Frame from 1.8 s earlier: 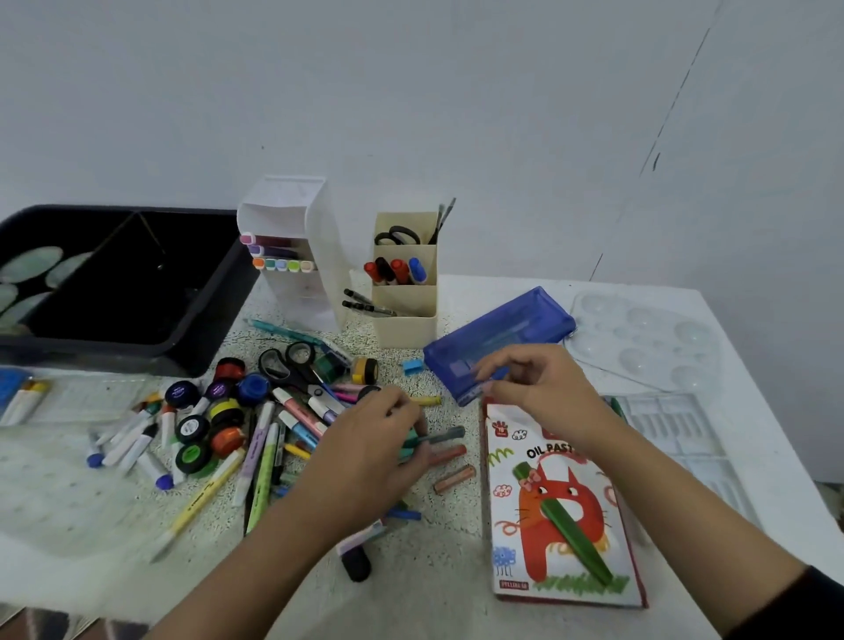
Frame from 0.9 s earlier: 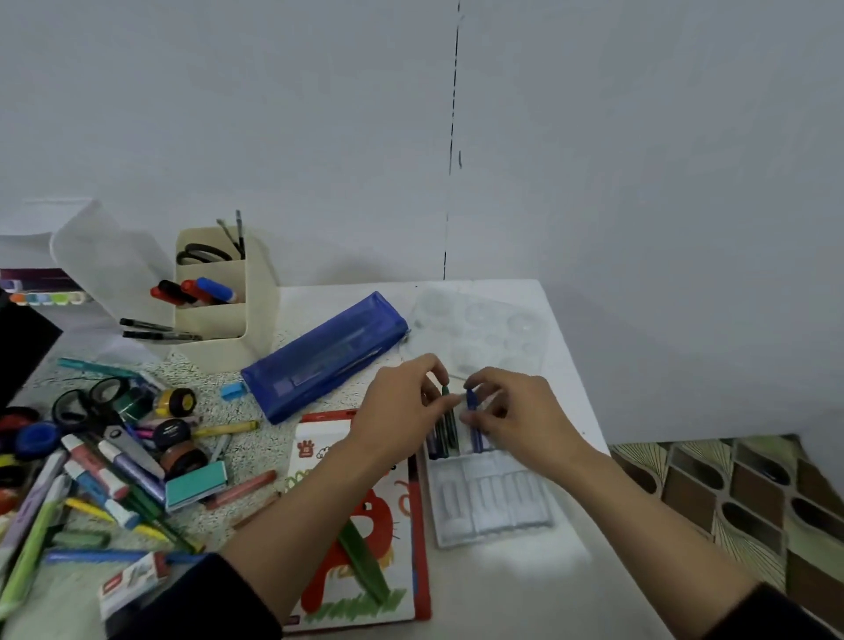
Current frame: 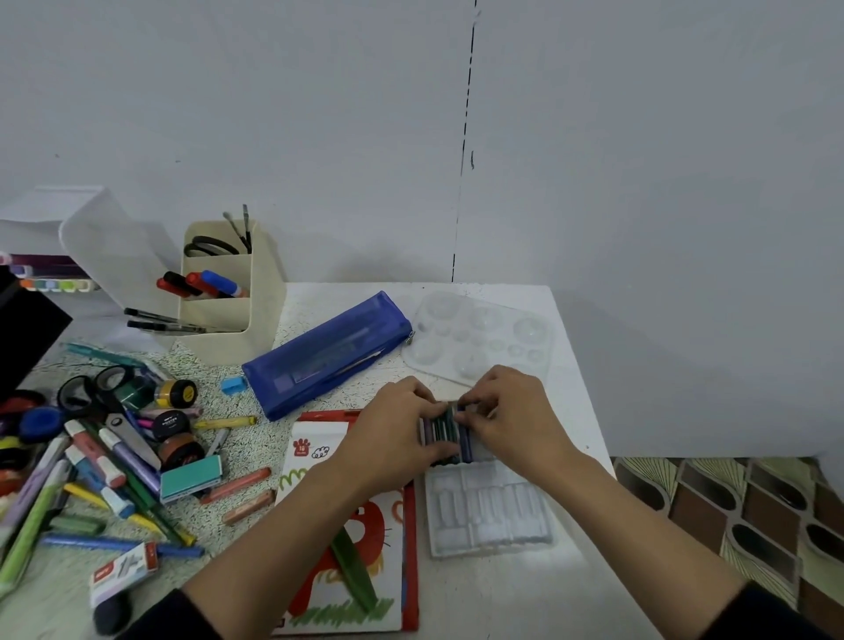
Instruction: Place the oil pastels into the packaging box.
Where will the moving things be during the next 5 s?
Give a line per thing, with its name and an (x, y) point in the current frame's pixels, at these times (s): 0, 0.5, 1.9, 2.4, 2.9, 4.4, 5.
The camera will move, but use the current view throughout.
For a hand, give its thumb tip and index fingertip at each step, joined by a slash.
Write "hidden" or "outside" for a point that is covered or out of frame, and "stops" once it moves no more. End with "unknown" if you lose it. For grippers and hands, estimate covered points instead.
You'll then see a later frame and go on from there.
yellow oil pastel: (226, 422) (226, 422) (235, 427) (292, 389) (469, 429) stops
red oil pastel: (237, 484) (237, 484) (226, 461) (363, 372) (489, 400) (480, 439) (476, 429)
left hand: (461, 437)/(454, 400) (455, 439)/(453, 406) (232, 427)/(233, 423) (289, 398)/(302, 378) (463, 420)/(480, 404) (474, 440)/(472, 409) (185, 450)/(182, 450)
right hand: (460, 410)/(456, 403) (458, 427)/(455, 417) (243, 452)/(226, 450) (367, 377)/(355, 349) (487, 402)/(484, 388) (488, 426)/(478, 422) (248, 466)/(244, 466)

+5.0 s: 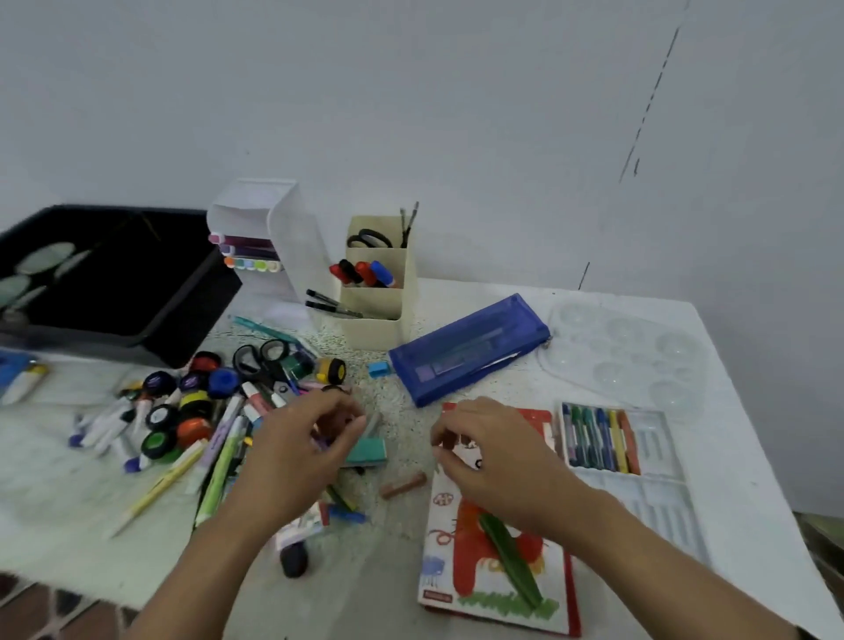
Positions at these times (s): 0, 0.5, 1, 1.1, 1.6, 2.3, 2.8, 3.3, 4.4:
orange-brown oil pastel: (402, 484) (392, 460) (471, 384) (516, 381) (668, 433) (651, 455) (654, 457) (655, 461) (651, 455)
gray oil pastel: (371, 424) (368, 418) (421, 393) (434, 388) (635, 411) (621, 388) (643, 454) (642, 443) hidden
left hand: (363, 423)/(365, 423) (374, 409)/(366, 406) (415, 389)/(424, 388) (450, 381)/(463, 379) (644, 414)/(641, 409) (643, 388)/(643, 378) (643, 456)/(664, 448) (650, 447)/(646, 407) (626, 456)/(637, 431)
right hand: (428, 446)/(423, 446) (388, 458)/(381, 457) (466, 390)/(465, 381) (509, 386)/(515, 368) (672, 431)/(666, 419) (649, 440)/(650, 438) (644, 444)/(657, 426) (647, 443)/(658, 434) (641, 426)/(640, 426)

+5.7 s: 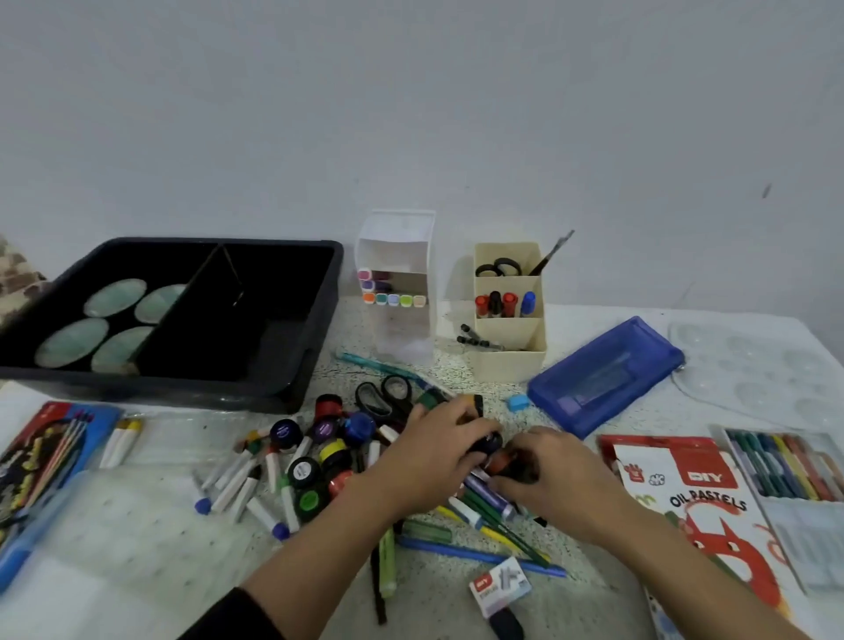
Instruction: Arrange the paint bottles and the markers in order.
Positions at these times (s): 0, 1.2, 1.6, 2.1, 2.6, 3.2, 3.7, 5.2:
black paint bottle: (487, 442) (174, 512) (153, 533) (181, 522) (201, 508) stops
brown paint bottle: (510, 465) (335, 478) (198, 534) (234, 524) (243, 512) stops
dark blue paint bottle: (285, 434) (285, 434) (285, 434) (285, 434) (285, 434) (285, 434) (286, 431) (197, 546)
white paint bottle: (303, 471) (303, 471) (303, 471) hidden hidden (304, 469) (315, 471) (224, 552)
left hand: (483, 447)/(500, 419) (200, 527)/(204, 477) (163, 552)/(182, 513) (190, 547)/(207, 507) (198, 535)/(210, 501) (196, 485)/(223, 478) (288, 439)/(300, 411) (179, 557)/(201, 529)
right hand: (485, 480)/(505, 469) (320, 502)/(314, 466) (174, 560)/(168, 535) (229, 538)/(202, 522) (236, 529)/(220, 514) (254, 467)/(259, 468) (278, 485)/(288, 463) (189, 563)/(206, 565)

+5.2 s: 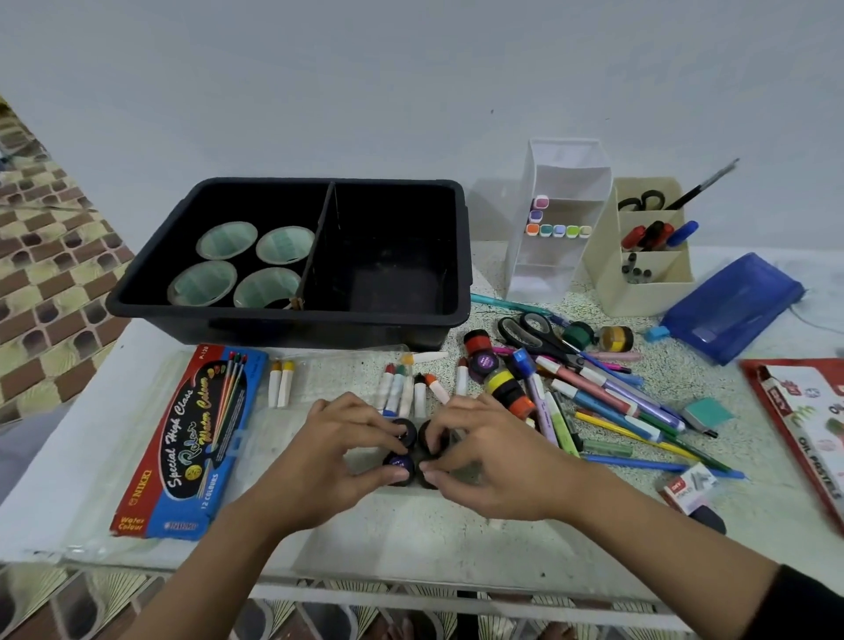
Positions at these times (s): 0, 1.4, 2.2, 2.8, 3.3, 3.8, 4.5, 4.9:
purple paint bottle: (484, 363) (484, 354) (398, 371) (353, 459) (363, 467) stops
orange paint bottle: (520, 405) (523, 406) (459, 370) (367, 416) (366, 431) stops
left hand: (408, 474)/(410, 451) (482, 381)/(511, 345) (414, 392)/(424, 353) (364, 477)/(366, 449) (358, 479)/(348, 457) (364, 472)/(372, 416) (362, 469)/(365, 414) (372, 445)/(377, 402)
right hand: (423, 478)/(425, 482) (506, 411)/(527, 395) (460, 379)/(451, 362) (369, 433)/(369, 415) (373, 444)/(365, 435) (371, 443)/(366, 439) (368, 444)/(364, 445) (416, 402)/(406, 400)

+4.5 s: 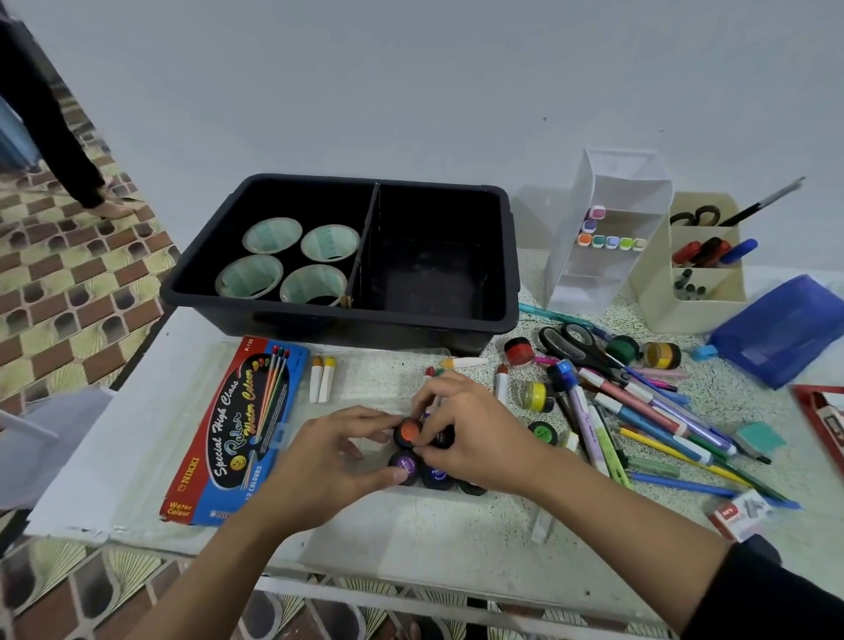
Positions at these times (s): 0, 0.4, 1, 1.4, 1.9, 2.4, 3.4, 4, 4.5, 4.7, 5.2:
yellow paint bottle: (534, 396) (537, 394) (541, 391) (526, 378) (355, 405) (344, 423) (340, 428) stops
light green paint bottle: (541, 434) (542, 435) (545, 436) (568, 405) (401, 406) (377, 418) (374, 430) stops
red paint bottle: (518, 351) (518, 351) (518, 351) (518, 351) (518, 351) (518, 351) (518, 351) (520, 348) (539, 360) (524, 371) (334, 431)
light blue paint bottle: (562, 375) (562, 375) (562, 375) (562, 375) (562, 375) (562, 375) (562, 375) (564, 375) (562, 378) (561, 369) (400, 430)
left hand: (406, 472)/(409, 416) (419, 448)/(424, 405) (549, 403)/(558, 372) (539, 392)/(556, 361) (358, 427)/(375, 389) (345, 443)/(365, 418) (341, 438)/(366, 394) (523, 385)/(543, 337) (532, 370)/(544, 354) (533, 380)/(553, 351) (351, 464)/(348, 420)
right hand: (411, 447)/(407, 448) (463, 408)/(453, 405) (540, 462)/(539, 426) (564, 419)/(564, 384) (400, 422)/(393, 395) (376, 434)/(375, 416) (367, 438)/(371, 432) (562, 393)/(564, 350) (568, 394)/(562, 366) (564, 380)/(561, 346) (394, 440)/(394, 414)

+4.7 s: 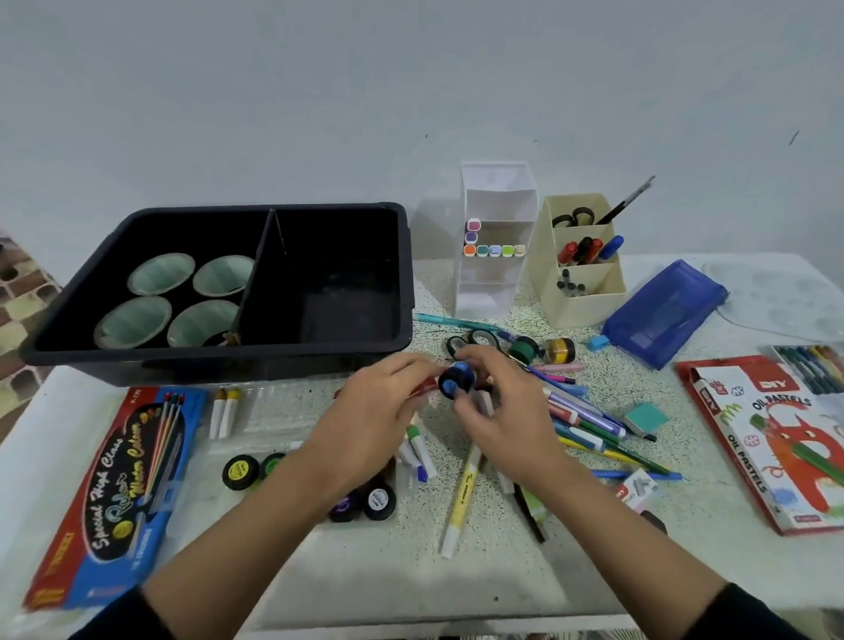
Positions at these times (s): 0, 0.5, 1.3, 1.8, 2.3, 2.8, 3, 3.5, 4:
red paint bottle: (423, 387) (220, 480) (220, 502) (227, 511) (224, 523) (223, 531) stops
light blue paint bottle: (456, 380) (289, 469) (265, 509) (266, 508) (262, 519) (262, 527) stops
left hand: (426, 396)/(442, 365) (233, 515)/(229, 468) (230, 541)/(235, 493) (232, 527)/(247, 475) (218, 536)/(243, 496) (264, 448)/(283, 432) (307, 430)/(322, 404) (300, 418)/(298, 416) (299, 426)/(298, 422)
right hand: (457, 392)/(451, 358) (280, 481)/(277, 454) (257, 525)/(242, 493) (263, 526)/(259, 517) (248, 535)/(253, 518) (327, 425)/(315, 425) (378, 423)/(363, 422) (374, 418)/(354, 422) (340, 438)/(329, 432)

